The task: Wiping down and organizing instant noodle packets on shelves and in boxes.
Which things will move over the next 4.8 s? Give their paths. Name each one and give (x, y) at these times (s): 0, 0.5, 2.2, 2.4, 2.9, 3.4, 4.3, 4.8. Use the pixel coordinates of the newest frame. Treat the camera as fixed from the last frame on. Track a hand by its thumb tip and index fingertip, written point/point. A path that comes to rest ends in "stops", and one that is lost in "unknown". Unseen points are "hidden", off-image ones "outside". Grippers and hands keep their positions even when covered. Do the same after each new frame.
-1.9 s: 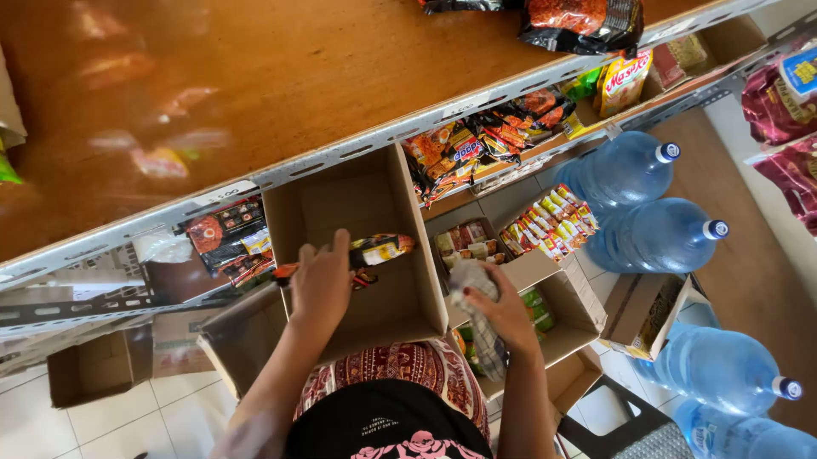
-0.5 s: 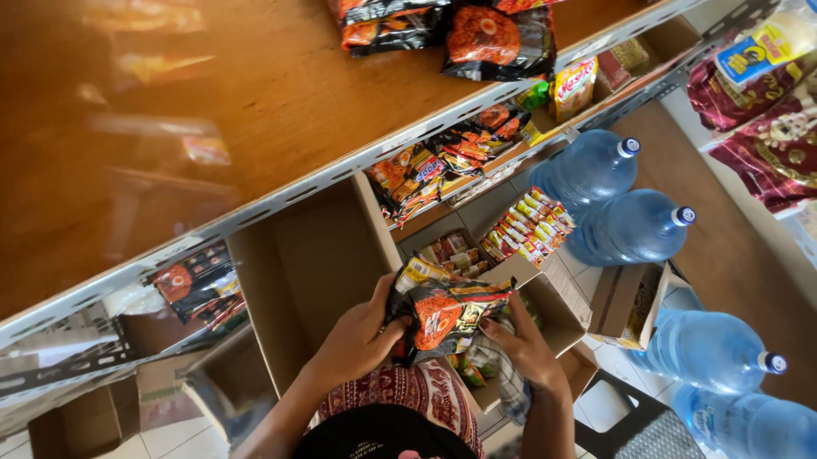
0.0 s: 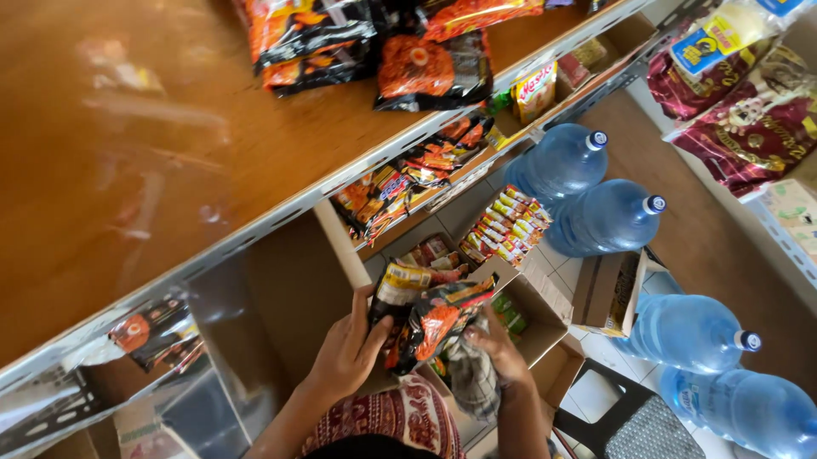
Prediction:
open brown cardboard box with green print: (287, 319) (287, 319) (287, 319) (287, 319) (286, 332) (315, 348) (465, 382) (614, 400)
checkered wiping cloth: (470, 372) (479, 377) (516, 182) (513, 171) (396, 343) (438, 377) (515, 449) (540, 382)
bunch of black and orange noodle packets: (428, 316) (447, 292) hidden hidden (512, 108) (512, 108) (512, 108) hidden
left hand: (386, 321)/(374, 286) (439, 293)/(415, 259) unknown
right hand: (473, 334)/(488, 299) (484, 330)/(467, 306) (526, 133)/(532, 153) (532, 133)/(536, 141) (376, 312)/(372, 293) (375, 355)/(397, 321) (510, 410)/(517, 403) (526, 383)/(564, 376)

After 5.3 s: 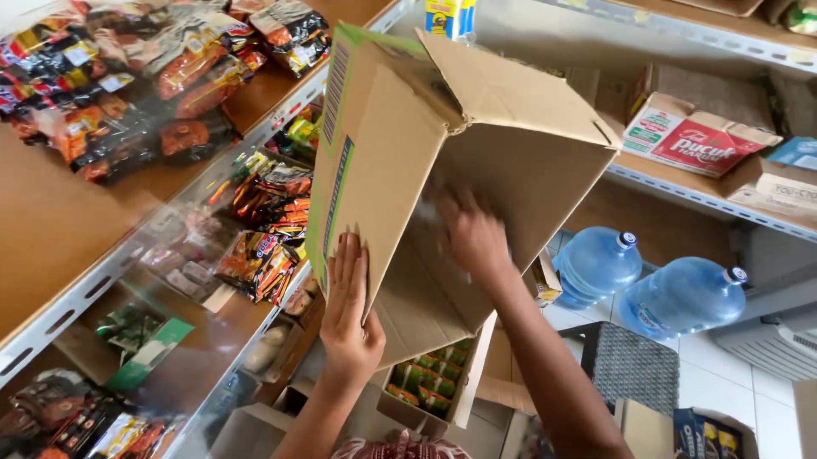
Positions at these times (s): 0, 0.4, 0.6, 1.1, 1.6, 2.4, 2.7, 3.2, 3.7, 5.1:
open brown cardboard box with green print: (440, 198) (480, 177) (497, 177) (554, 151) (510, 186) (573, 222) (465, 201) (287, 222) outside outside
checkered wiping cloth: (440, 219) (420, 230) (423, 317) (436, 263) (631, 188) (443, 301) (587, 261) (484, 312) (207, 287) (96, 189)
left hand: (362, 295)/(360, 249) (361, 279)/(353, 237) (368, 272)/(365, 235) (396, 249)/(408, 217) (398, 266)/(417, 221) (416, 297)/(400, 263) (351, 334)/(339, 301) outside outside outside
right hand: (443, 238)/(452, 217) (411, 234)/(412, 220) (379, 290)/(372, 266) (449, 286)/(442, 260) (560, 174)/(560, 146) (441, 275)/(432, 236) (533, 328)/(526, 305) (494, 260)/(483, 233) (149, 276)/(127, 215) outside

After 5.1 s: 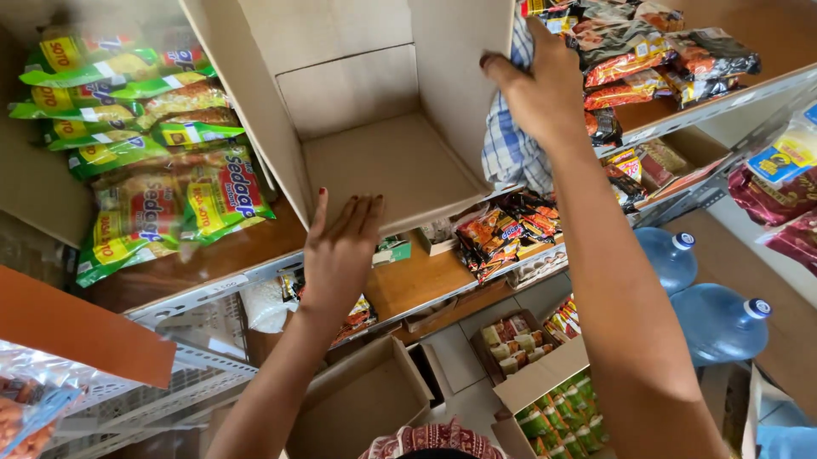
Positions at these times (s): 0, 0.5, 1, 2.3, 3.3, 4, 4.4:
open brown cardboard box with green print: (357, 108) (354, 92) (344, 90) stops
checkered wiping cloth: (513, 134) (506, 114) (468, 142) (546, 320) (660, 291) (607, 238) (653, 230)
black and orange Sedaap noodle packet: (540, 8) (540, 8) (540, 8) (540, 8) outside (543, 289) (591, 290)
left hand: (369, 229)/(375, 199) (368, 197)/(378, 167) (364, 194)/(361, 165) (530, 211)/(539, 182) outside (538, 257)/(545, 253) (586, 260)/(592, 245)
right hand: (492, 62)/(516, 30) (478, 43)/(510, 1) (448, 84)/(479, 55) (563, 291)/(545, 283) (698, 279)/(649, 249) (605, 269)/(612, 243) (642, 258)/(648, 232)

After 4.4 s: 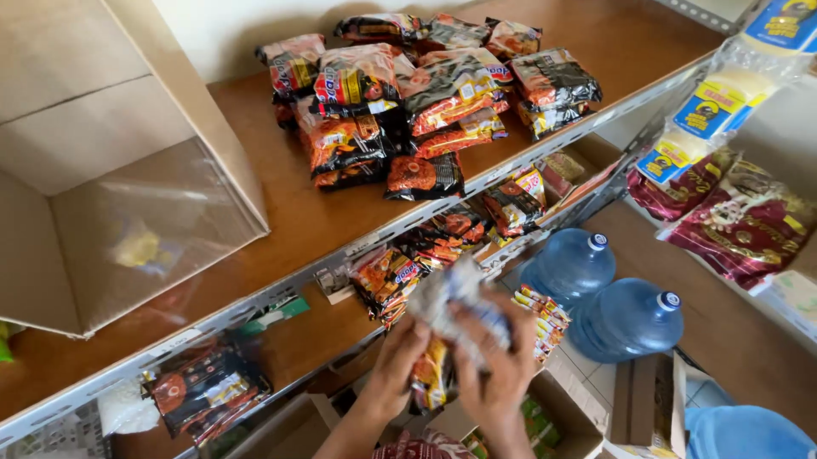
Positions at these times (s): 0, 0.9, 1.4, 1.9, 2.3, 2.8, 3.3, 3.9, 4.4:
checkered wiping cloth: (462, 309) (494, 343) (528, 342) (544, 319) (432, 332) (433, 361) (456, 347) (429, 351) (554, 361)
black and orange Sedaap noodle packet: (430, 367) (457, 337) (465, 361) (461, 350) (460, 312) (449, 301) (448, 297) (456, 307) (460, 344)
left hand: (424, 331)/(440, 303) (409, 337)/(423, 276) (419, 328)/(434, 318) (398, 316)/(430, 298) (408, 324)/(416, 304) (393, 312)/(424, 299) (382, 317)/(404, 288) (403, 331)/(427, 317) (386, 327)/(416, 306)
right hand: (456, 341)/(454, 315) (439, 384)/(503, 337) (527, 347)/(531, 308) (532, 327)/(549, 298) (432, 360)/(436, 329) (428, 387)/(419, 367) (457, 368)/(459, 347) (431, 364)/(427, 347) (548, 334)/(542, 303)

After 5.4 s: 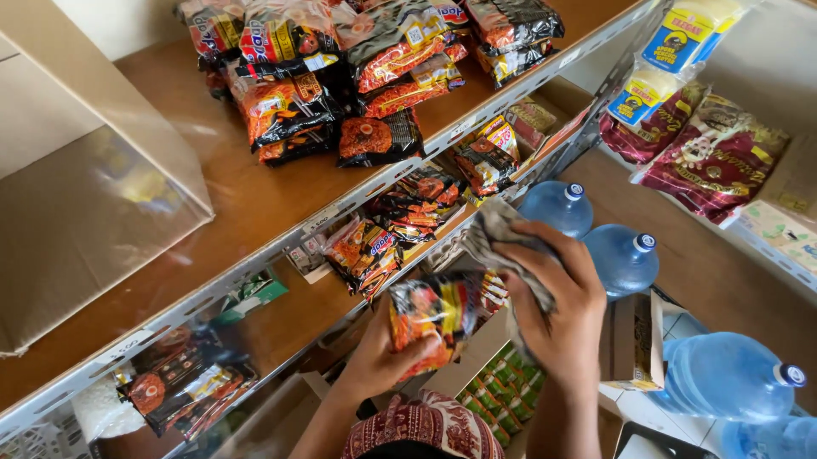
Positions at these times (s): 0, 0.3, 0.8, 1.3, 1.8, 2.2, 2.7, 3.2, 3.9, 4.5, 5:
checkered wiping cloth: (511, 261) (470, 264) (447, 301) (454, 339) (412, 353) (439, 273) (480, 326) (463, 329) (425, 325) (436, 271) (436, 285)
black and orange Sedaap noodle packet: (431, 319) (423, 323) (379, 296) (367, 319) (394, 300) (403, 332) (413, 320) (425, 317) (378, 296) (397, 337) (388, 326)
left hand: (435, 346)/(423, 303) (432, 339)/(425, 298) (359, 319)/(369, 298) (316, 348)/(337, 306) (360, 324)/(359, 278) (384, 341)/(394, 293) (375, 332)/(406, 298) (436, 348)/(410, 274) (347, 317)/(386, 295) (385, 351)/(407, 320) (381, 352)/(384, 291)
right hand: (494, 289)/(487, 265) (464, 311)/(451, 288) (441, 339)/(437, 308) (476, 331)/(482, 306) (395, 406)/(410, 361) (432, 308)/(426, 285) (473, 314)/(476, 282) (452, 355)/(469, 316) (431, 356)/(422, 331) (432, 313)/(420, 282) (435, 324)/(426, 296)

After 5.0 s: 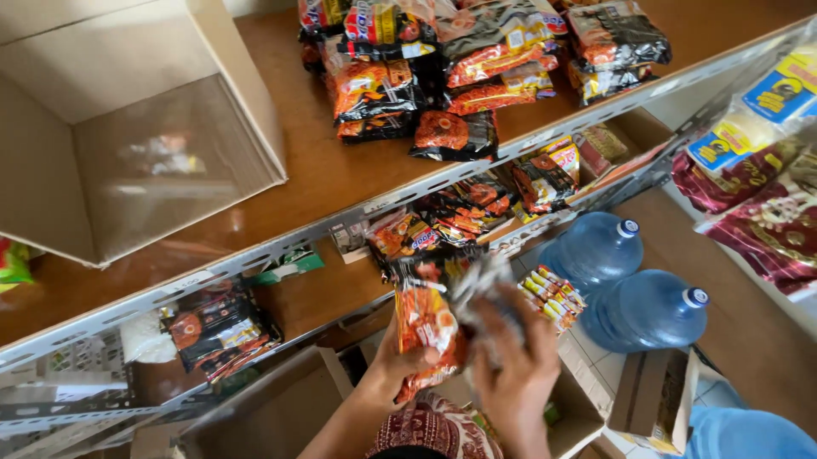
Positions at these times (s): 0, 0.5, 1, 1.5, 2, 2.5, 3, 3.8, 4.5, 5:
checkered wiping cloth: (485, 296) (501, 381) (461, 383) (462, 348) (463, 346) (479, 344) (476, 354) (546, 350) (546, 334) (429, 276)
black and orange Sedaap noodle packet: (428, 325) (457, 302) (372, 285) (144, 155) (149, 172) (128, 158) (133, 163) stops
black and orange Sedaap noodle packet: (389, 26) (389, 26) (389, 26) (389, 26) (389, 26) (389, 26) (389, 26) (420, 44) (418, 40) (393, 334)
left hand: (419, 349)/(427, 290) (433, 313)/(417, 261) (344, 290)/(324, 242) (133, 141)/(48, 119) (221, 181)/(172, 133) (197, 165)/(156, 127) (289, 222)/(249, 167) (448, 14)/outside (417, 64)/outside (376, 307)/(398, 299)
right hand: (476, 334)/(474, 305) (502, 364)/(524, 323) (458, 369)/(449, 340) (467, 361)/(462, 332) (469, 360)/(465, 331) (481, 364)/(473, 335) (482, 370)/(479, 346) (546, 365)/(552, 340) (548, 346)/(553, 320) (433, 331)/(411, 294)

